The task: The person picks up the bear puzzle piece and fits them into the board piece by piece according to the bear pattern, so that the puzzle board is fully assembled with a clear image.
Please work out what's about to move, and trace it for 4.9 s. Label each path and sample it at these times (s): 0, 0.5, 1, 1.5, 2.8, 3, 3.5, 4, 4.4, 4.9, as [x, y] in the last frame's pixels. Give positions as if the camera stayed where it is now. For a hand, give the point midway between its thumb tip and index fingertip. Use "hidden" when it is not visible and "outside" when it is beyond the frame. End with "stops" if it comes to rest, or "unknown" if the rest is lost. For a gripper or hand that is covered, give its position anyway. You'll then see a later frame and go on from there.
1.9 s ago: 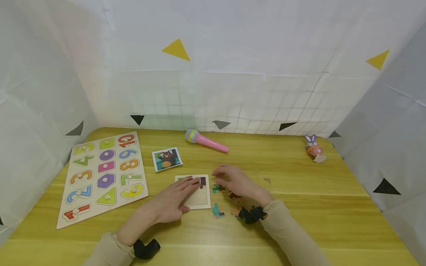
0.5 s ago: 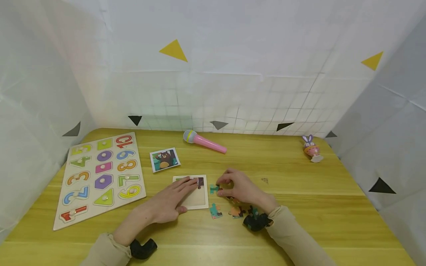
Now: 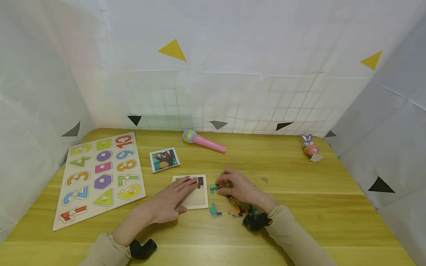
teal and green edge puzzle piece: [214, 188] [214, 185] [214, 185] [214, 184] [185, 188] [183, 189] stops
left hand: [197, 195] [197, 195] [197, 195] [190, 193] [186, 193] [186, 192] [185, 191] [185, 191] [186, 196] [186, 196]
right hand: [220, 190] [221, 186] [220, 184] [220, 183] [191, 188] [189, 189] stops

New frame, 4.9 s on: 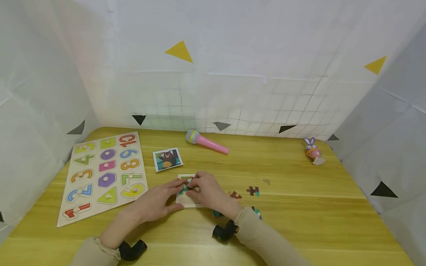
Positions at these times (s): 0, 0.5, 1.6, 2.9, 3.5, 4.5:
right hand: [191, 191] [191, 190] [191, 187] [236, 187] [241, 191] [240, 196]

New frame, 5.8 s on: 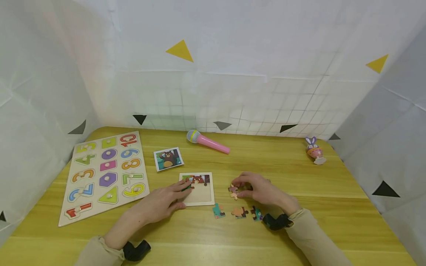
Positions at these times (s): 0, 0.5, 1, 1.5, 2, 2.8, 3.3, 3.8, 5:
brown and orange bear chest puzzle piece: [234, 191] [226, 189] [206, 189] [196, 187] stops
right hand: [239, 190] [231, 187] [211, 185] [202, 184] [200, 186] [200, 187] [201, 186] [202, 186] [210, 186]

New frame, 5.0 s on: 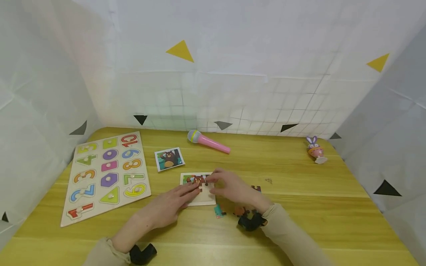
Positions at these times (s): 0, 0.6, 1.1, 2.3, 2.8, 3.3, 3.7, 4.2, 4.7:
dark brown and teal edge puzzle piece: [256, 188] [256, 188] [256, 188] [256, 190] [256, 190] [254, 189] [254, 184] [240, 181] [218, 183]
right hand: [211, 186] [242, 183] [256, 186] [261, 190] [261, 192] [261, 190] [260, 185] [245, 183] [224, 183]

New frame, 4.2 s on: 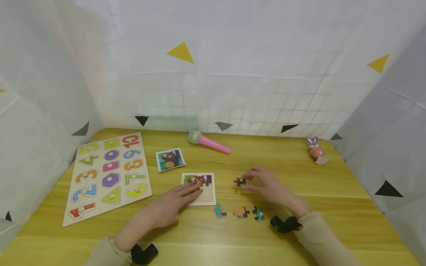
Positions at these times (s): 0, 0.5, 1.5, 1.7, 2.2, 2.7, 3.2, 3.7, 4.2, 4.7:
dark brown and teal edge puzzle piece: [240, 182] [218, 183] [207, 187] stops
right hand: [246, 183] [224, 184] [211, 189] [211, 189] [212, 189] [213, 189] [213, 188] [213, 188] [213, 187] [217, 190]

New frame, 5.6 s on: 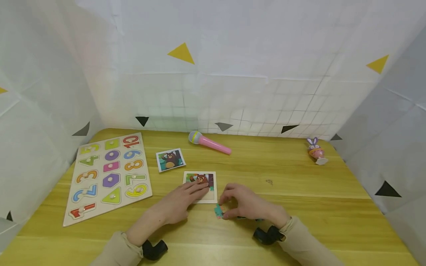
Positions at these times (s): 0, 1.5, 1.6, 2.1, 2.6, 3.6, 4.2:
teal corner puzzle piece: [220, 211] [218, 210] [218, 209] [216, 203] [204, 191] [190, 193] [189, 193]
left hand: [202, 198] [202, 194] [202, 194] [193, 192] stops
right hand: [224, 212] [224, 211] [224, 211] [222, 206] [211, 194] [196, 196] [196, 195]

